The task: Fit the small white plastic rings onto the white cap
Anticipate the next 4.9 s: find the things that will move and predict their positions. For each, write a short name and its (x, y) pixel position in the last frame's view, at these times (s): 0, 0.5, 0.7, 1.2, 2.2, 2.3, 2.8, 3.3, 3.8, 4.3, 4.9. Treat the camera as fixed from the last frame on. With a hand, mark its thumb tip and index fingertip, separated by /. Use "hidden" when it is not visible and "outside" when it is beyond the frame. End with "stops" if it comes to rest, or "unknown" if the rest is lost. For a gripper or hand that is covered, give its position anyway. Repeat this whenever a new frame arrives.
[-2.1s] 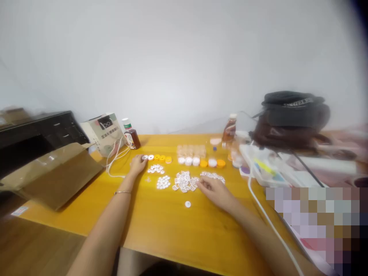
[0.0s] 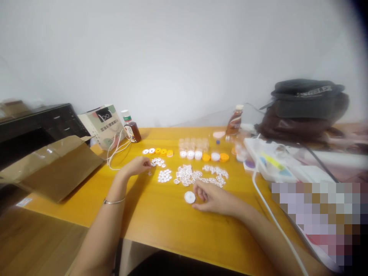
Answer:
left hand: (149, 168)/(150, 168) (148, 170)/(150, 170) (148, 169)/(149, 170) (153, 166)/(152, 167) (186, 194)/(188, 194) (186, 194)/(189, 194) (187, 193)/(190, 195) (187, 195)/(191, 196) (188, 194)/(189, 196) stops
right hand: (198, 206)/(198, 197) (198, 205)/(195, 196) (197, 204)/(195, 196) (195, 203)/(196, 197) stops

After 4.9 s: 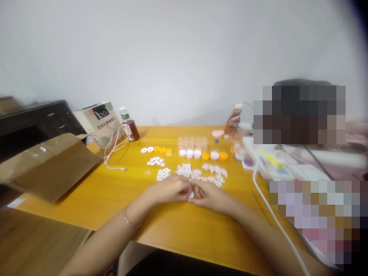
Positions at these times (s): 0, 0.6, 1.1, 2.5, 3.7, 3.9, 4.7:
white round cap: (191, 195) (191, 190) (192, 182) stops
small white plastic ring: hidden hidden hidden hidden (164, 172) (164, 173) (186, 178)
left hand: (188, 195)/(187, 196) (189, 192)/(190, 192) (158, 166)/(162, 169) (159, 170)/(161, 171) (161, 176)/(162, 175) (160, 180)/(162, 177) (185, 178)/(187, 178)
right hand: (193, 200)/(194, 195) (189, 196)/(190, 187) (192, 187)/(194, 178) (192, 187)/(192, 176) (192, 187)/(191, 176) (192, 188)/(191, 176) (190, 187)/(188, 179)

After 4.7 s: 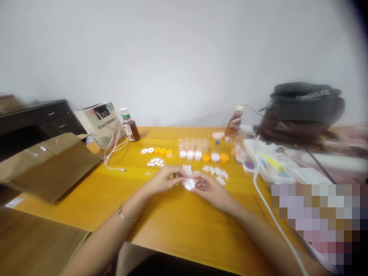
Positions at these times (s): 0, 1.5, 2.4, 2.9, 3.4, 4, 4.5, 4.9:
white round cap: (190, 184) (189, 185) (191, 181) (192, 180) (192, 180) (194, 176) stops
left hand: (186, 180)/(187, 180) (189, 181)/(192, 183) (179, 166)/(179, 167) (158, 171)/(161, 171) (159, 172)/(160, 172) (189, 179)/(191, 180) (192, 178)/(193, 178) (191, 177)/(191, 178)
right hand: (190, 189)/(189, 180) (189, 189)/(190, 181) (193, 186)/(193, 177) (194, 184)/(193, 175) (194, 185)/(193, 175) (193, 180)/(194, 172) stops

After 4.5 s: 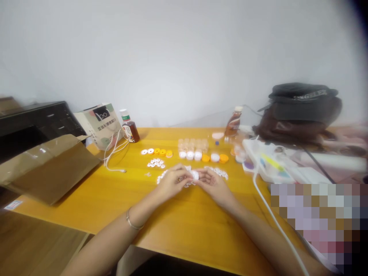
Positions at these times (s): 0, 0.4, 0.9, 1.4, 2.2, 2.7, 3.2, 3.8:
left hand: (192, 179)/(193, 179) (191, 178)/(191, 178) (191, 177)/(191, 177) (192, 178)/(191, 178) (194, 180)/(190, 174) stops

